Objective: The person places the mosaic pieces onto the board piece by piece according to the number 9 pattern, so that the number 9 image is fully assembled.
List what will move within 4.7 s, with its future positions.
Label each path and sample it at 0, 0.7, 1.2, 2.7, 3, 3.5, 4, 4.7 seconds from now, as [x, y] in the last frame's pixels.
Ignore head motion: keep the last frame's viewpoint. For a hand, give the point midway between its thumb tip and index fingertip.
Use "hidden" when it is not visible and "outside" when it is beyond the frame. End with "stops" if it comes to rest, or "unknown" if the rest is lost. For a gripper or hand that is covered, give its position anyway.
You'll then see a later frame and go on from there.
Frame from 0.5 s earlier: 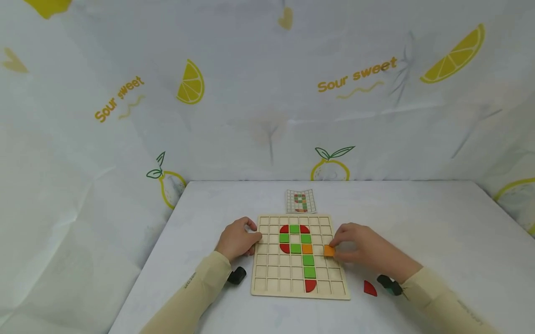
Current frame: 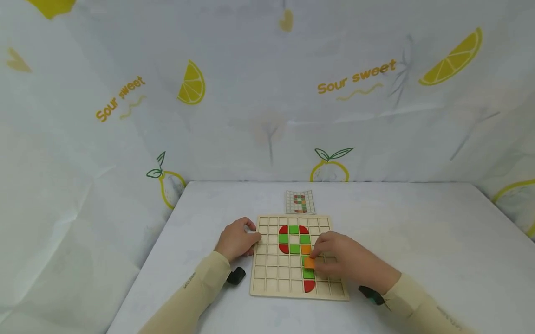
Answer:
orange square mosaic tile: [309, 263] [296, 280] [296, 284] stops
red quarter-circle mosaic tile: hidden hidden hidden [368, 288] [373, 290] [374, 288] [374, 287] [337, 269]
right hand: [319, 268] [306, 285] [307, 289] [371, 296] [382, 298] [378, 293] [382, 293] [346, 276]

